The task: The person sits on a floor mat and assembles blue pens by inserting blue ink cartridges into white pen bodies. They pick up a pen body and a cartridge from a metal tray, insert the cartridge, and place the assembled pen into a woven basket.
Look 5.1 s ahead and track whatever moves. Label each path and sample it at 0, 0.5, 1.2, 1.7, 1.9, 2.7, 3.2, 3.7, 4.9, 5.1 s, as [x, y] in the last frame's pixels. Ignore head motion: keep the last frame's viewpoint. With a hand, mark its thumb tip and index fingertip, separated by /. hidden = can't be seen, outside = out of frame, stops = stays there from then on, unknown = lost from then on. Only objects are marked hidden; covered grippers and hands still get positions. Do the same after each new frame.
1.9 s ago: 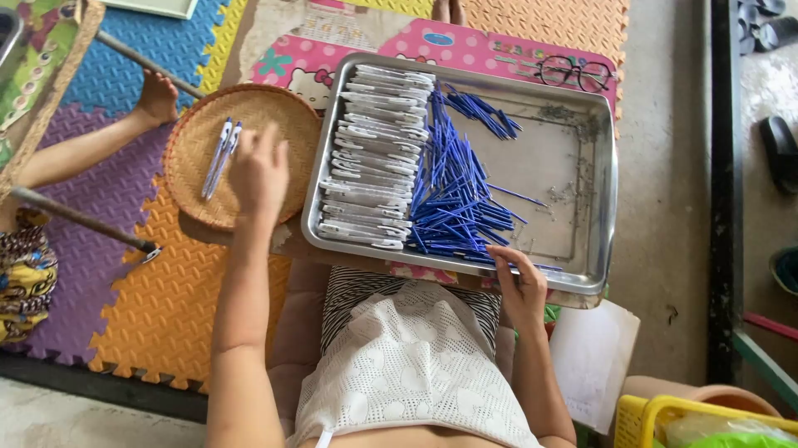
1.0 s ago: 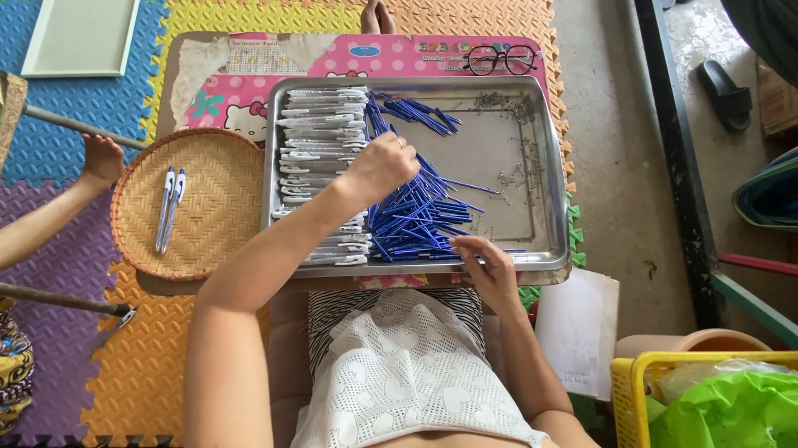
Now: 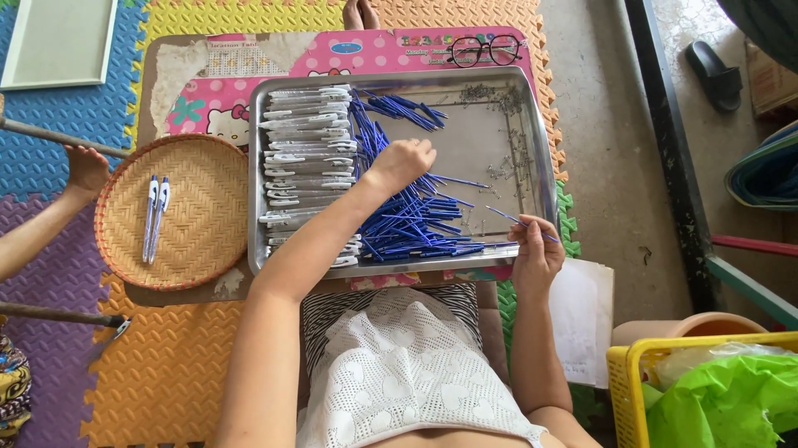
blue ink cartridge: [521, 224] [514, 223] [487, 230] [480, 240] [474, 243] [483, 236] [481, 235] [477, 236] [445, 229] [448, 243]
white pen body: hidden hidden hidden hidden hidden hidden [317, 146] [318, 150] [349, 245] [361, 261]
left hand: [420, 157]/[422, 163] [426, 167]/[429, 169] [422, 211]/[430, 205] [427, 234]/[430, 229] [434, 250]/[436, 241] [287, 162]/[284, 147] [287, 154]/[286, 154] [299, 162]/[298, 154] [377, 247]/[380, 237] [375, 259]/[389, 246]
right hand: [535, 225]/[524, 218] [524, 224]/[519, 216] [490, 234]/[489, 231] [487, 243]/[483, 239] [491, 246]/[478, 238] [502, 239]/[493, 227] [497, 237]/[487, 225] [495, 236]/[484, 225] [463, 230]/[456, 221] [453, 243]/[447, 238]

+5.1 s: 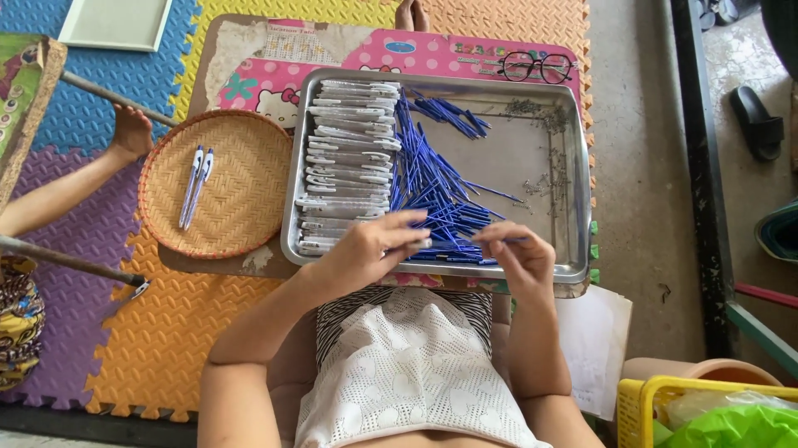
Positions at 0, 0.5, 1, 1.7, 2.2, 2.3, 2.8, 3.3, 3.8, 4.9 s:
white pen body: [401, 248] [401, 265] [397, 250] [392, 251] [394, 249] [395, 250] [393, 251] [399, 247] [399, 249] [406, 266]
short blue pen plunger: hidden hidden hidden hidden hidden hidden [497, 241] [471, 258] [428, 257] [443, 267]
left hand: [415, 248]/[432, 237] [403, 266]/[422, 257] [396, 253]/[411, 248] [396, 243]/[418, 237] [398, 243]/[420, 236] [398, 243]/[421, 236] [397, 243]/[419, 237] [397, 244]/[416, 240] [413, 268]/[419, 252] [428, 283]/[426, 273]
right hand: [491, 243]/[486, 238] [427, 252]/[422, 229] [405, 253]/[403, 229] [498, 252]/[496, 233] [489, 252]/[489, 239] [489, 251]/[489, 240] [491, 245]/[484, 237] [456, 264]/[456, 259] [440, 264]/[442, 257] [431, 275]/[433, 269]

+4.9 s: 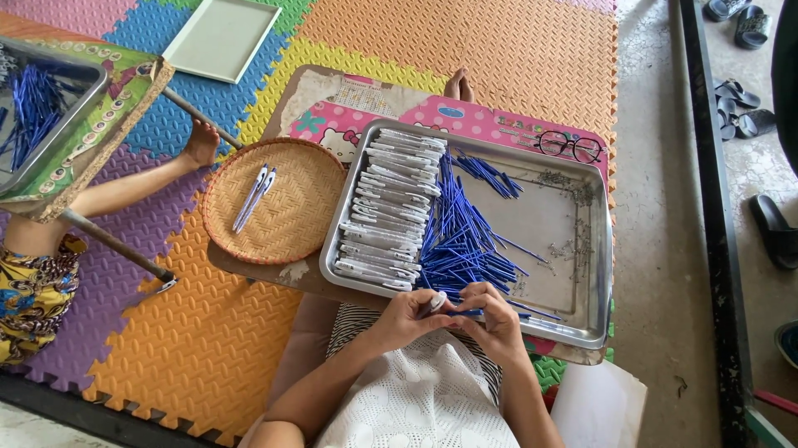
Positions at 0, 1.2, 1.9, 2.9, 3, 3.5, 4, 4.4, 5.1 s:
white pen body: [433, 305] [449, 293] [461, 296] [467, 279] [470, 281] [477, 283] [478, 282] [475, 286] [486, 298]
short blue pen plunger: [468, 311] [498, 266] [492, 269] hidden hidden hidden hidden hidden hidden
left hand: [451, 324]/[451, 315] [448, 307]/[463, 277] [451, 317]/[467, 290] [460, 302]/[478, 275] [462, 302]/[480, 275] [468, 309]/[491, 297] [465, 301]/[479, 301] [470, 305]/[476, 311] [474, 315]/[479, 312]
right hand: [455, 317]/[458, 311] [511, 264]/[507, 252] [492, 266]/[492, 246] [489, 271]/[477, 252] [489, 270]/[480, 254] [493, 270]/[482, 249] [464, 283]/[465, 265] [461, 286]/[462, 273] [508, 278]/[483, 297]

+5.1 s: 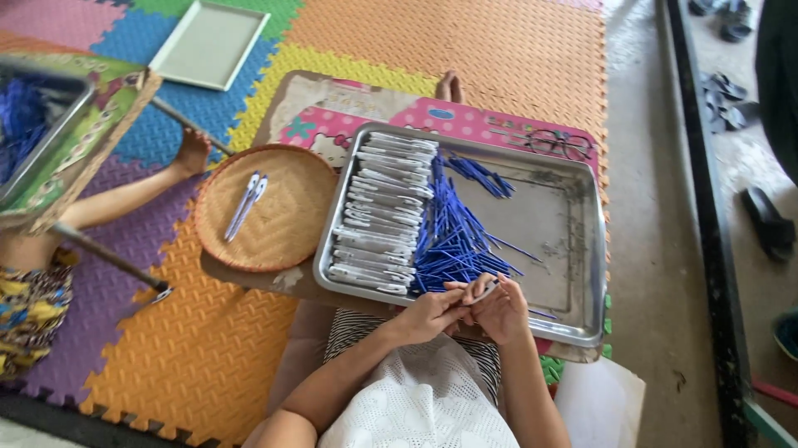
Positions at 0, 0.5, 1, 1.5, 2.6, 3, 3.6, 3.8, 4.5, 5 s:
white pen body: [480, 295] [475, 293] [475, 292] [351, 229] [236, 203] stops
blue ink cartridge: hidden hidden hidden hidden hidden hidden [454, 252] [488, 286] [619, 322] [603, 316]
left hand: [469, 312]/[474, 309] [464, 307]/[479, 284] [462, 307]/[474, 296] [354, 246]/[357, 235] [327, 200]/[334, 193] [441, 220]/[439, 227] [462, 259]/[461, 250] [483, 290]/[486, 278] [521, 293]/[516, 279] [529, 277]/[536, 273]
right hand: [502, 274]/[478, 294] [499, 283]/[475, 290] [466, 295]/[460, 282] [485, 288]/[479, 260] [481, 299]/[470, 278] [490, 302]/[475, 282] [486, 301]/[475, 266] [521, 290]/[506, 280] [641, 335]/[638, 325] [626, 327]/[622, 318]

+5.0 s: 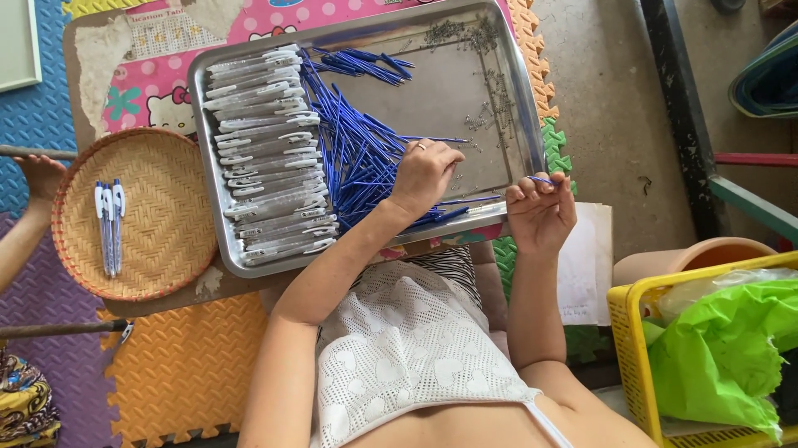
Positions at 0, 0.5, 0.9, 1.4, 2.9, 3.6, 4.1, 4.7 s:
blue ink cartridge: [540, 180] [542, 181] [531, 185] [517, 198] [457, 210] [452, 207] stops
left hand: [456, 166]/[461, 160] [458, 185]/[449, 176] [476, 177]/[477, 173] [462, 194]/[465, 184] [447, 223]/[445, 209] [296, 104]/[295, 102] [276, 106]/[285, 97] [260, 82]/[273, 74]
right hand: [566, 183]/[559, 176] [568, 184]/[561, 176] [562, 191]/[544, 182] [551, 207]/[532, 199] [485, 204]/[468, 199] [484, 198]/[470, 198] stops

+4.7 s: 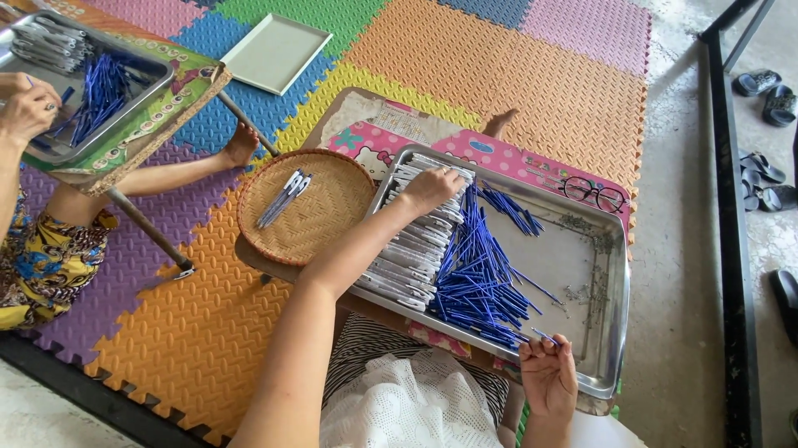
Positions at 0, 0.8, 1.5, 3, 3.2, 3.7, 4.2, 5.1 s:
blue ink cartridge: [541, 335] [519, 343] [516, 352] hidden hidden hidden hidden hidden
white pen body: [439, 182] [449, 329] [450, 339] [448, 306] [444, 305] [440, 308] stops
left hand: [444, 180]/[457, 181] [468, 337]/[476, 330] [466, 347]/[478, 336] [449, 311]/[459, 302] [443, 306]/[455, 297] [439, 299]/[445, 278] [443, 301]/[454, 282] [458, 318]/[463, 308]
right hand: [565, 347]/[558, 338] [545, 348]/[531, 340] [528, 354]/[515, 342] [505, 321]/[495, 314] [558, 314]/[561, 300] [568, 323]/[567, 310] [515, 315]/[512, 302] [463, 339]/[462, 322]

